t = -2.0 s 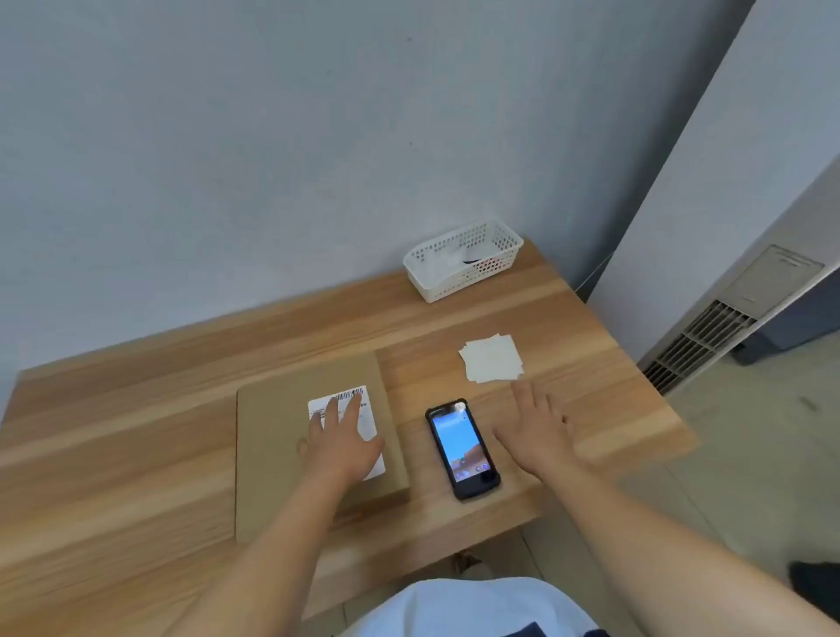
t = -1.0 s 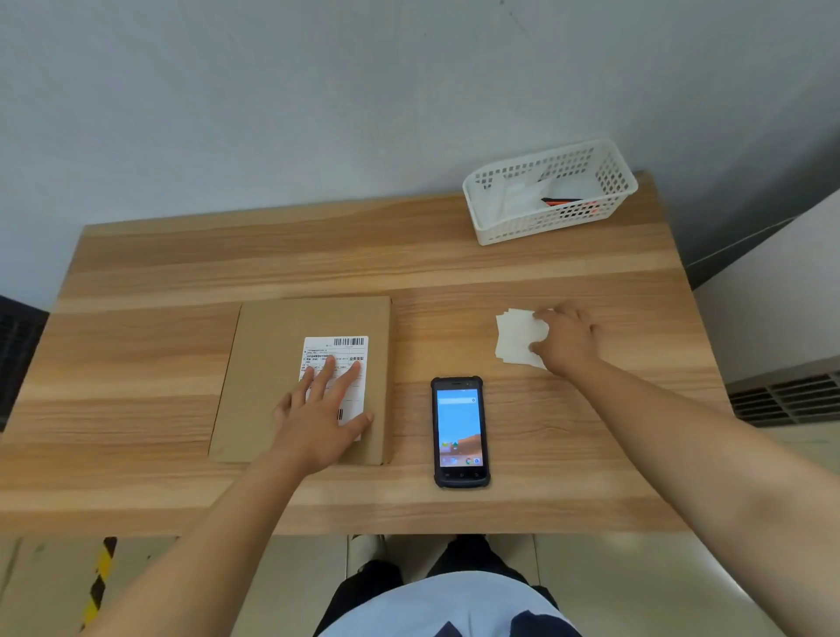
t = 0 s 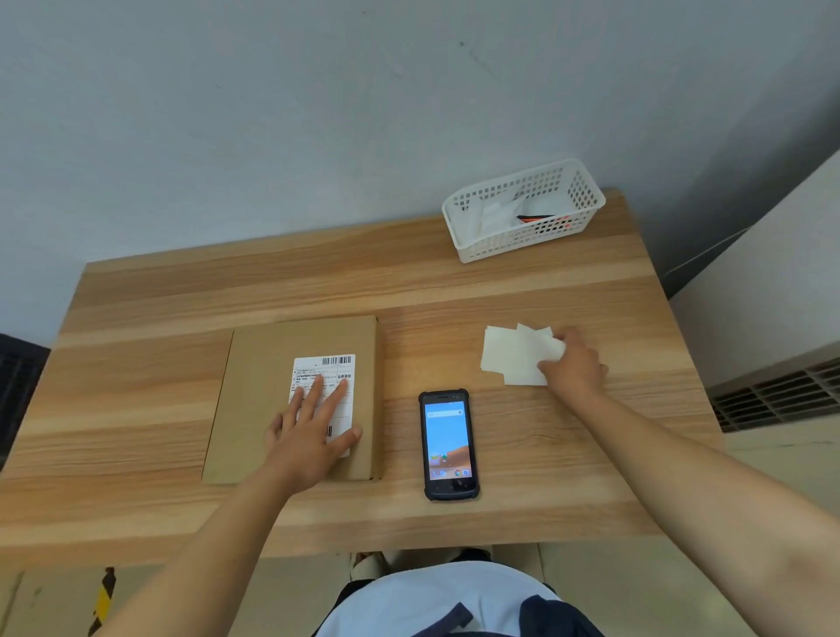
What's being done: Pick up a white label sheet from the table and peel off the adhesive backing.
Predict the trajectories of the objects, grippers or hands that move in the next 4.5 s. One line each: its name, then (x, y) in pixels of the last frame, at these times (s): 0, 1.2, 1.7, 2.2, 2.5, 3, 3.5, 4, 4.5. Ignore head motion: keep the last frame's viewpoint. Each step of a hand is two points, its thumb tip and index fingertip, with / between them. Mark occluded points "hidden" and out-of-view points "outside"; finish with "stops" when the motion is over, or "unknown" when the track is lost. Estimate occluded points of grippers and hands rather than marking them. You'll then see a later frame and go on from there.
white label with red stamp: (535, 352) (202, 384) (46, 436) (71, 461) (85, 475) (41, 494) (52, 484) (68, 475) (98, 467)
left hand: (356, 426)/(343, 380) (154, 392)/(155, 373) (24, 430)/(32, 402) (46, 449)/(76, 419) (108, 444)/(110, 426) (57, 477)/(56, 456) (61, 499)/(67, 488) (77, 490)/(83, 489) (113, 496)/(104, 503)
right hand: (548, 365)/(553, 339) (261, 404)/(279, 380) (76, 480)/(112, 461) (116, 509)/(107, 507) (91, 527)/(58, 532) (75, 496)/(58, 498) (87, 484)/(21, 504) (102, 494)/(26, 515) (101, 508)/(110, 503)

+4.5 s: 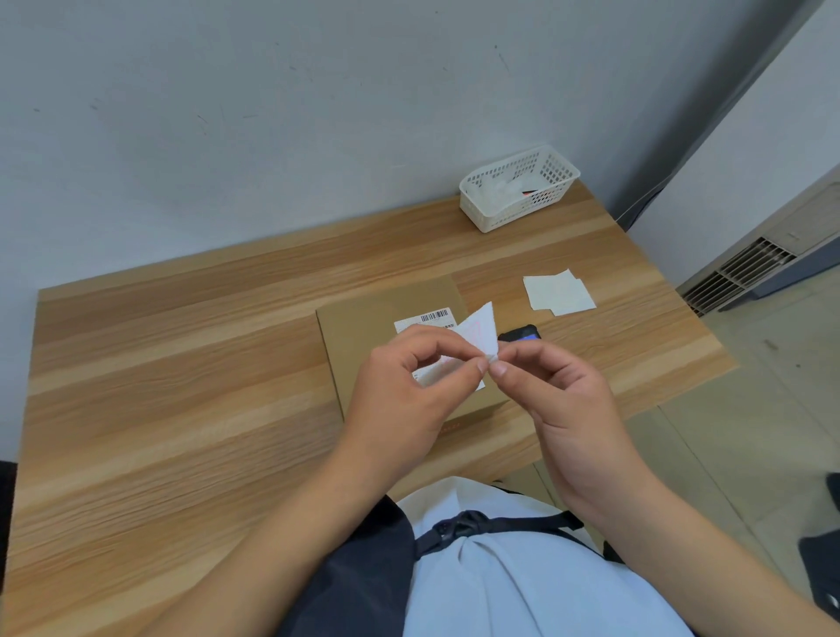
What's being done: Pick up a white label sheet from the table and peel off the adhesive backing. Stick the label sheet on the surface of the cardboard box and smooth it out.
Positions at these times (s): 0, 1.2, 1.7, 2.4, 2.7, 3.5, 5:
white label with red stamp: (472, 336) (466, 290) (490, 236) (506, 238) (505, 250) (503, 249) (507, 297)
white backing paper: hidden (538, 304) (613, 221) (556, 173) (512, 168) (502, 187) (502, 187)
left hand: (482, 363)/(484, 367) (424, 293)/(432, 295) (447, 244)/(455, 243) (485, 239)/(486, 242) (482, 253)/(484, 256) (484, 254)/(488, 255) (465, 302)/(462, 304)
right hand: (486, 370)/(491, 364) (583, 315)/(592, 318) (629, 230)/(633, 228) (561, 167)/(556, 172) (533, 160)/(526, 165) (539, 203)/(529, 200) (539, 277)/(528, 276)

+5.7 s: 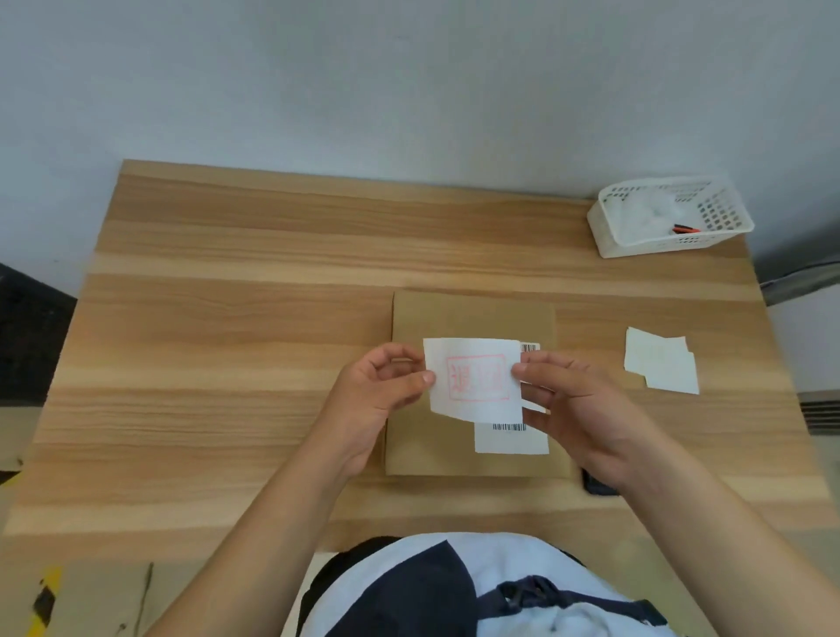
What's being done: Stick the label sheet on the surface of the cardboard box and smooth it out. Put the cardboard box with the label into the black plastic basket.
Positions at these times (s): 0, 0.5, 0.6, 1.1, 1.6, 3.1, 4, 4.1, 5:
white label with red stamp: (474, 380) (451, 346) (446, 340) (437, 326) (435, 325) (434, 325) (440, 325) stops
left hand: (431, 383)/(426, 363) (419, 342)/(408, 319) (414, 336)/(402, 315) (413, 320)/(397, 301) (411, 317)/(392, 294) (398, 302)/(389, 290) (404, 292)/(388, 281) (407, 293)/(388, 278) (377, 356)/(378, 360)
right hand: (509, 377)/(511, 368) (485, 344)/(488, 338) (479, 339)/(481, 331) (467, 320)/(491, 307) (463, 320)/(487, 307) (490, 317)/(493, 298) (523, 319)/(557, 291) (531, 342)/(572, 308) (585, 371)/(574, 369)

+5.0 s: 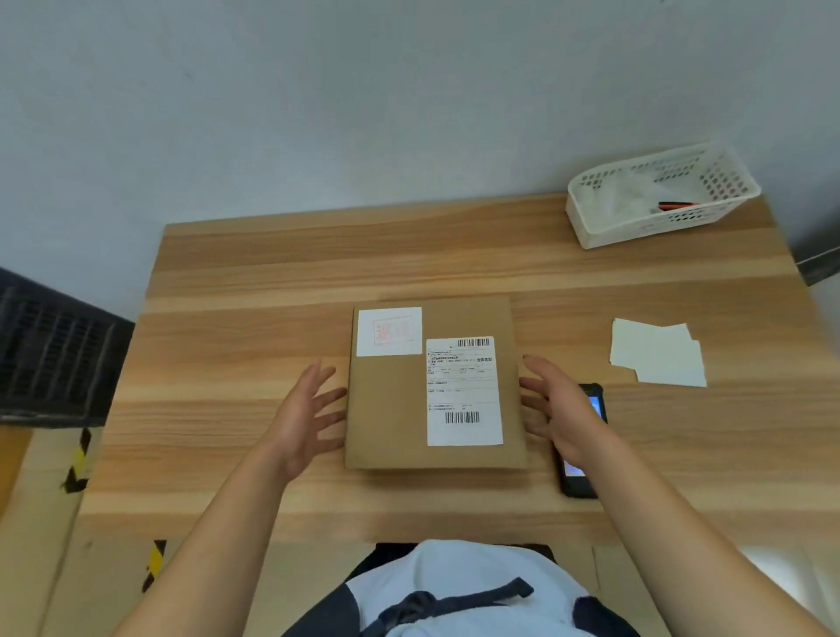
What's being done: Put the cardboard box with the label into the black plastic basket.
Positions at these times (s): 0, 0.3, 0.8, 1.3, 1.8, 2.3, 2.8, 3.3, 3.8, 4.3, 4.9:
white label with red stamp: (390, 331) (390, 333) (338, 357) outside outside outside outside outside outside outside outside
brown cardboard box: (434, 382) (433, 388) (405, 401) outside outside outside outside outside outside outside outside
left hand: (318, 361)/(337, 366) (333, 374)/(357, 381) (271, 440)/(306, 423) outside outside outside outside outside outside outside outside
right hand: (522, 363)/(513, 363) (512, 381)/(504, 363) (479, 391)/(469, 355) (180, 618)/(145, 550) outside outside outside outside outside outside outside

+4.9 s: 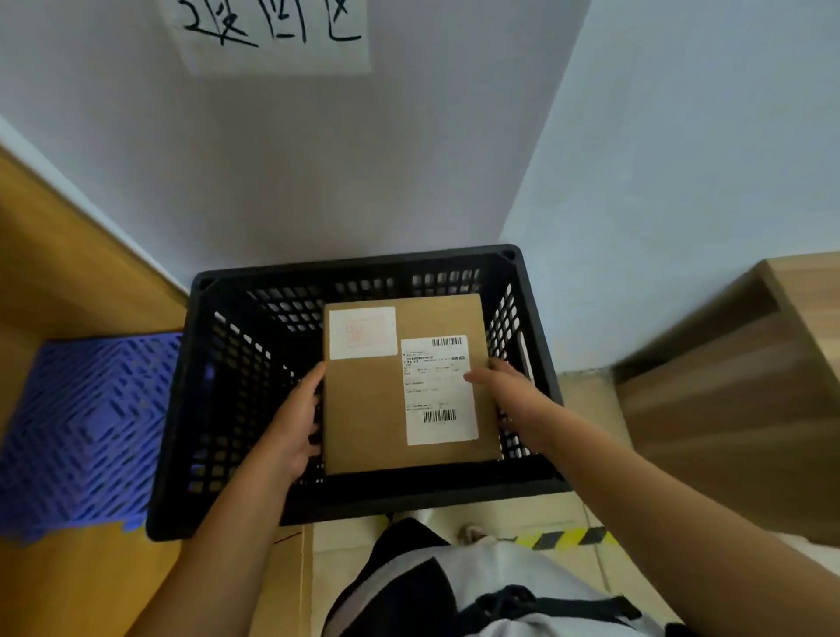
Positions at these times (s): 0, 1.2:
white label with red stamp: (362, 332) (376, 347)
left hand: (328, 363)/(329, 371) (356, 364)/(363, 375)
right hand: (469, 376)/(478, 364) (447, 366)/(466, 370)

